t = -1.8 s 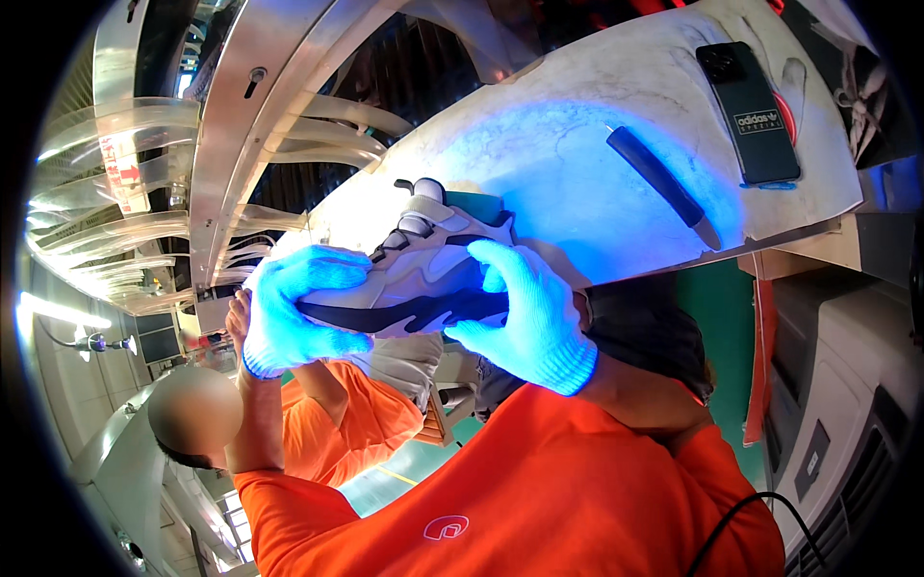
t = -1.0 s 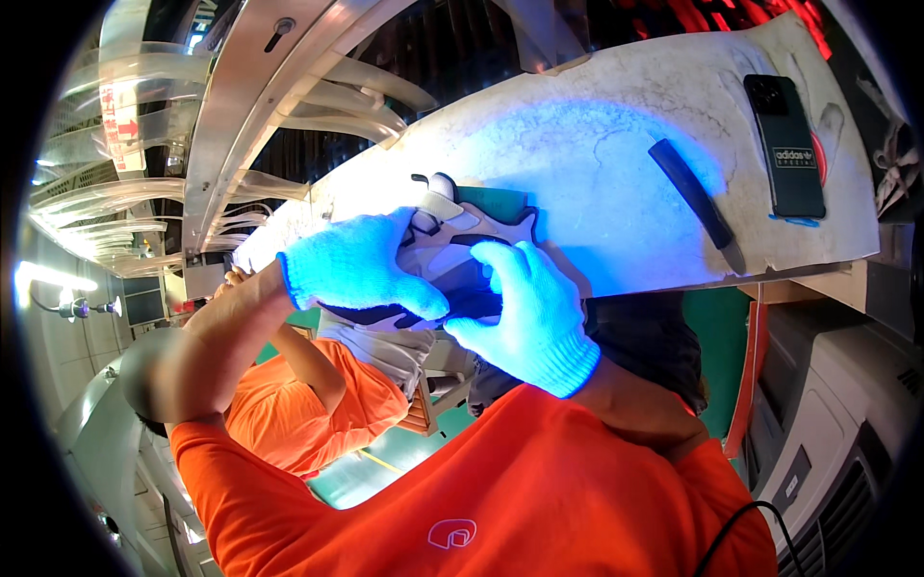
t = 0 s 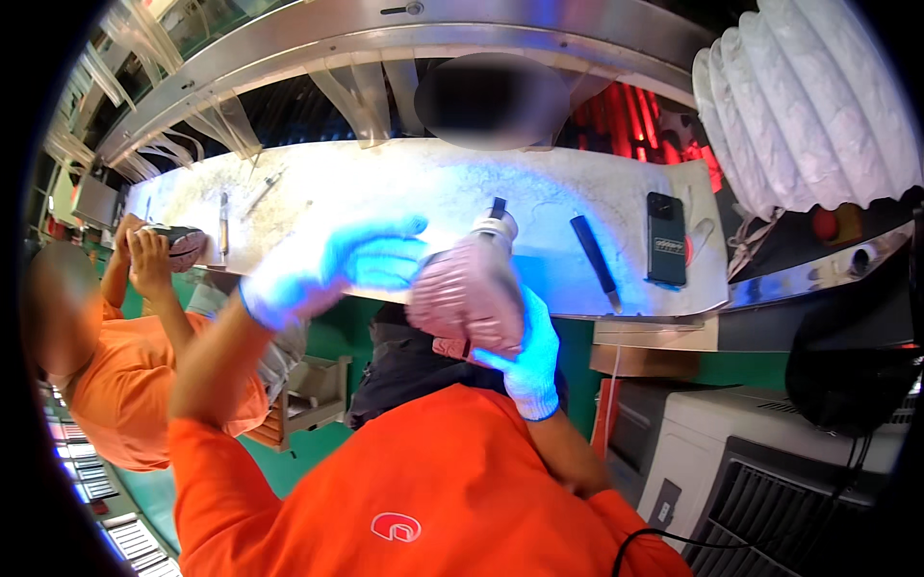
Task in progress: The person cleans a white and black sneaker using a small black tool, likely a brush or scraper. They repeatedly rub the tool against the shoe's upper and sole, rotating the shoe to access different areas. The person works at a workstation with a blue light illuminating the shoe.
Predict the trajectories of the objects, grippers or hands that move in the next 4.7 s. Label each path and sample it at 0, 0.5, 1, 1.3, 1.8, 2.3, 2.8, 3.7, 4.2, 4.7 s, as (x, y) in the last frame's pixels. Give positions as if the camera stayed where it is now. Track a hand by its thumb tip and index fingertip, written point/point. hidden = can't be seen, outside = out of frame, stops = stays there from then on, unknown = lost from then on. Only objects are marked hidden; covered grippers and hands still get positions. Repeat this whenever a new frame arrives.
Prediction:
white and black sneaker: (469, 288) (515, 294) (432, 325) (381, 324) (443, 338) (462, 327) (479, 341) (486, 341) (447, 320) (455, 341)
left hand: (324, 260)/(420, 223) (493, 357)/(468, 333) (451, 401)/(420, 352) (384, 419)/(356, 383) (432, 454)/(443, 427) (451, 439)/(449, 421) (484, 455)/(473, 416) (507, 448)/(498, 415) (475, 443)/(480, 391) (457, 415)/(425, 372)
right hand: (469, 346)/(511, 284) (502, 358)/(561, 298) (395, 397)/(432, 312) (329, 407)/(369, 337) (372, 412)/(403, 342) (421, 430)/(447, 363) (451, 434)/(477, 373) (504, 449)/(508, 403) (459, 452)/(466, 358) (432, 432)/(420, 377)

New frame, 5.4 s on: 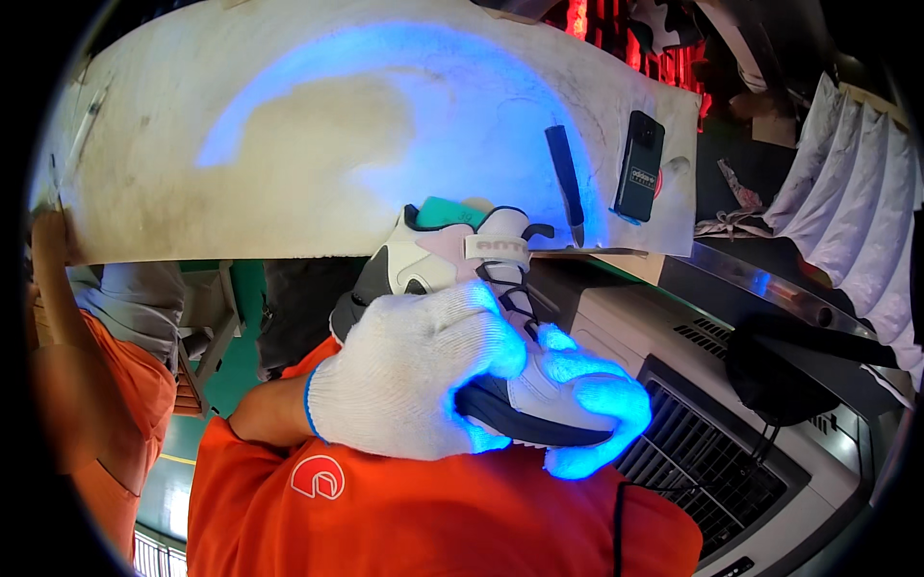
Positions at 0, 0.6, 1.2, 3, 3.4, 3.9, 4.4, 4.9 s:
white and black sneaker: (484, 310) (434, 204) (426, 215) (412, 187) (504, 187) (586, 255) (602, 263) (494, 137)
left hand: (494, 414)/(501, 367) (476, 299)/(479, 251) (400, 276)/(402, 241) (296, 201)/(373, 106) (424, 320)/(433, 131) (482, 323)/(490, 145) (478, 307)/(538, 142) (510, 224)/(449, 93)
right hand: (523, 444)/(555, 437) (464, 310)/(487, 218) (465, 299)/(488, 211) (559, 148)/(490, 124) (558, 189)/(536, 78) (642, 336)/(654, 146) (649, 330)/(685, 160) (645, 179)/(669, 123)

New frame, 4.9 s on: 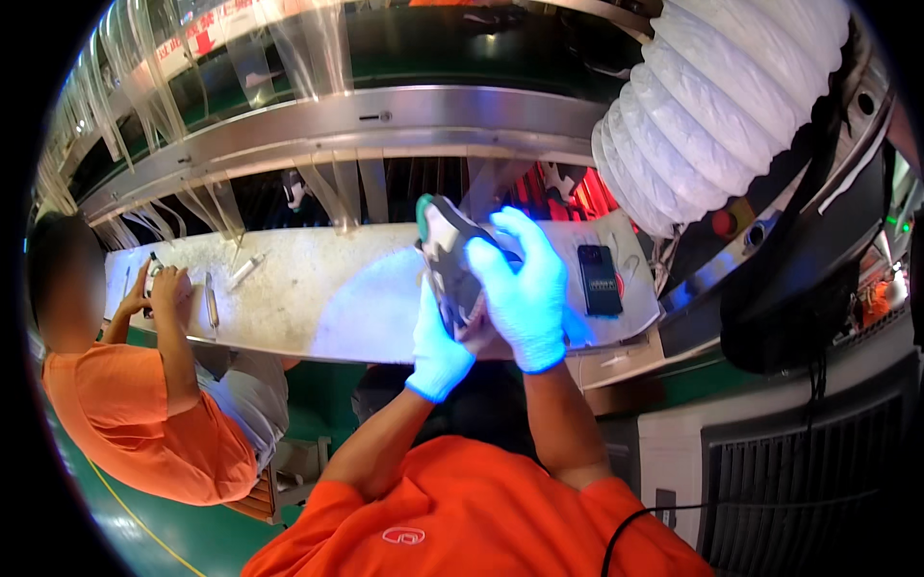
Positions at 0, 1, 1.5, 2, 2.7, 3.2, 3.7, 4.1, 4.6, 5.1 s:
white and black sneaker: (455, 267) (436, 408) (432, 408) (441, 407) (441, 400) (442, 400) (442, 402) (442, 401) (445, 398) (406, 321)
left hand: (496, 325)/(446, 264) (425, 459)/(420, 421) (429, 463)/(417, 430) (432, 459)/(419, 429) (439, 449)/(416, 423) (436, 445)/(412, 420) (440, 448)/(420, 413) (433, 454)/(444, 419) (448, 443)/(443, 364) (404, 387)/(401, 304)
right hand: (489, 246)/(508, 226) (450, 467)/(444, 426) (441, 460)/(443, 425) (441, 455)/(450, 424) (440, 447)/(454, 413) (441, 441)/(453, 409) (443, 442)/(474, 418) (439, 442)/(471, 415) (442, 434)/(473, 363) (395, 397)/(406, 315)

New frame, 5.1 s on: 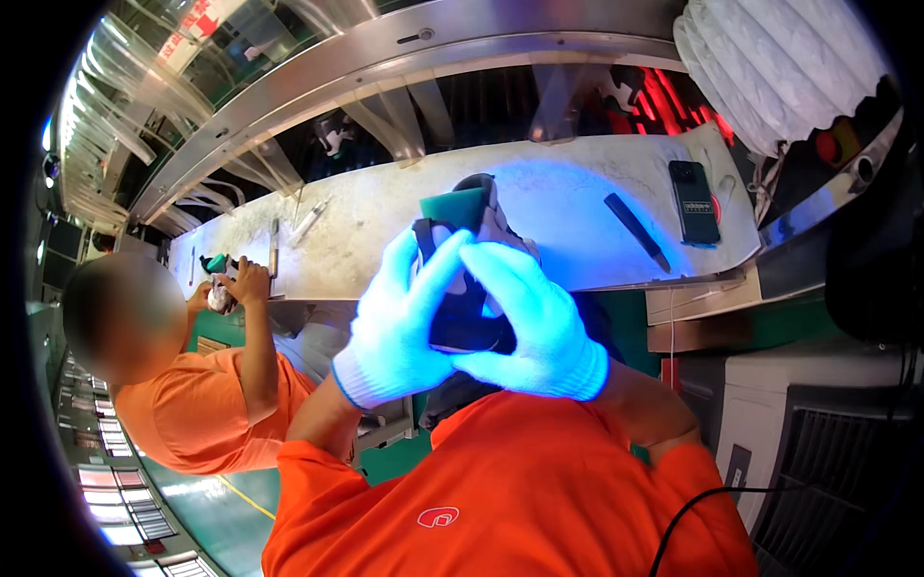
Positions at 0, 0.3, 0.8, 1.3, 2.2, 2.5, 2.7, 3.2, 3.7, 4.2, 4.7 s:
white and black sneaker: (469, 260) (429, 263) (427, 259) (421, 259) (426, 278) (427, 277) (419, 276) (404, 287) (401, 296) (404, 295) (400, 289)
black-handled scraper knife: (638, 232) (638, 232) (552, 230) (480, 209) (464, 273) (479, 261) (471, 248) (458, 259) (434, 274) (437, 275) (421, 253)
left hand: (475, 334)/(462, 241) (430, 328)/(399, 246) (408, 328)/(380, 235) (415, 318)/(391, 214) (451, 338)/(427, 245) (453, 336)/(427, 257) (441, 338)/(407, 262) (440, 345)/(394, 282) (442, 350)/(395, 287) (439, 349)/(401, 288) (425, 343)/(384, 279)
right hand: (462, 351)/(466, 256) (628, 223)/(660, 195) (543, 206)/(536, 204) (509, 135)/(483, 170) (531, 159)/(490, 196) (528, 150)/(492, 180) (508, 149)/(475, 177) (505, 172)/(482, 186) (437, 178)/(439, 210) (440, 179)/(443, 216) (451, 161)/(440, 199)

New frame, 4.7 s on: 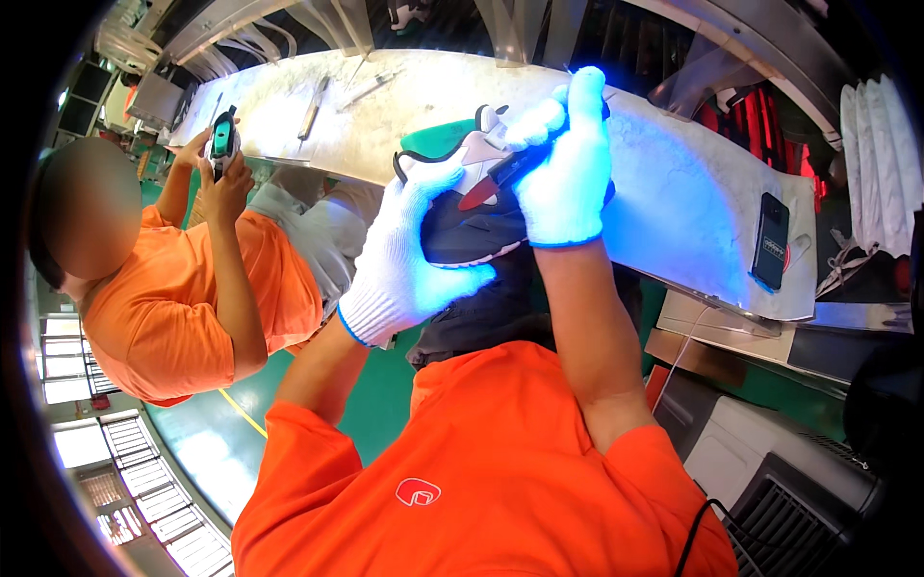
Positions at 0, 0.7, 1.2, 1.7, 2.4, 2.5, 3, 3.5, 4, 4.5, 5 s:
white and black sneaker: (469, 195) (494, 176) (484, 174) (493, 184) (490, 176) (489, 175) (504, 166) (522, 182) (527, 191) (548, 168) (607, 153)
black-handled scraper knife: (520, 163) (581, 162) (559, 169) (587, 168) (570, 186) (566, 170) (625, 132) (646, 168) (662, 200) (674, 227) (672, 237)
left hand: (474, 267)/(457, 175) (476, 246)/(446, 153) (486, 250)/(466, 154) (486, 254)/(459, 172) (491, 251)/(471, 174) (487, 251)/(470, 175) (480, 221)/(458, 151) (515, 260)/(495, 162) (520, 258)/(463, 125) (505, 145)/(478, 105) (588, 197)/(608, 96)
right hand: (597, 78)/(566, 111) (680, 110)/(617, 109) (666, 118)/(609, 114) (674, 113)/(622, 136) (660, 102)/(617, 113) (631, 81)/(596, 100) (590, 63)/(593, 73) (549, 235)/(591, 167) (544, 258)/(602, 177) (672, 166)/(662, 159) (669, 172)/(653, 182)

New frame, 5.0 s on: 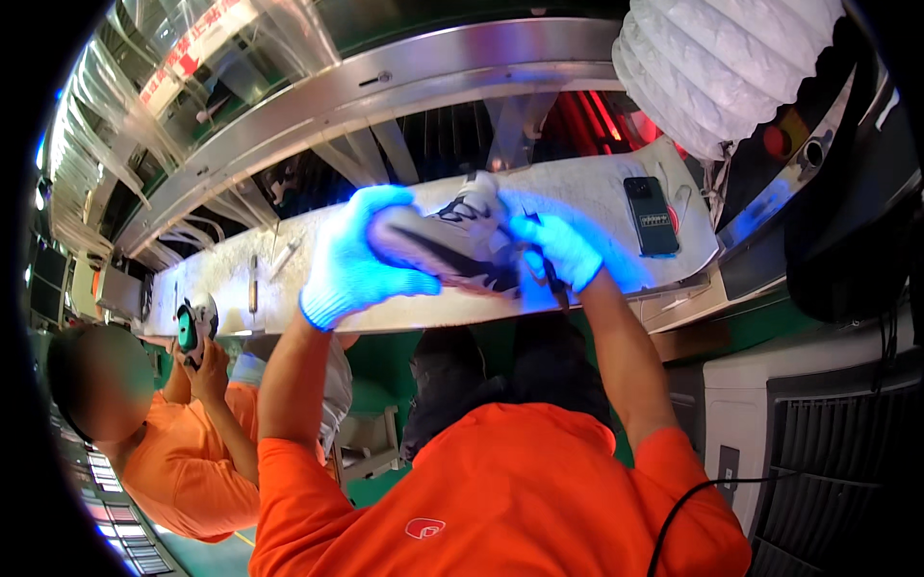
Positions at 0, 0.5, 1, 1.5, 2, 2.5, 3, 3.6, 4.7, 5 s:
white and black sneaker: (450, 242) (455, 276) (474, 269) (458, 266) (450, 270) (457, 277) (457, 275) (459, 280) (458, 270) (457, 284)
black-handled scraper knife: (549, 271) (550, 275) (545, 266) (515, 237) (509, 243) (533, 248) (577, 249) hidden (529, 221) (571, 209)
left hand: (438, 285)/(417, 208) (421, 333)/(407, 255) (471, 308)/(475, 223) (476, 312)/(476, 223) (483, 308)/(480, 227) (479, 306)/(484, 240) (487, 316)/(482, 244) (488, 321)/(486, 257) (490, 309)/(481, 240) (484, 326)/(481, 271)
right hand: (516, 223)/(514, 237) (486, 241)/(500, 243) (489, 236)/(500, 234) (564, 167)/(519, 196) (562, 177)/(518, 204) (576, 170)/(536, 198) (628, 195)/(592, 210) (494, 313)/(522, 244) (503, 177)/(504, 189) (548, 232)/(562, 189)

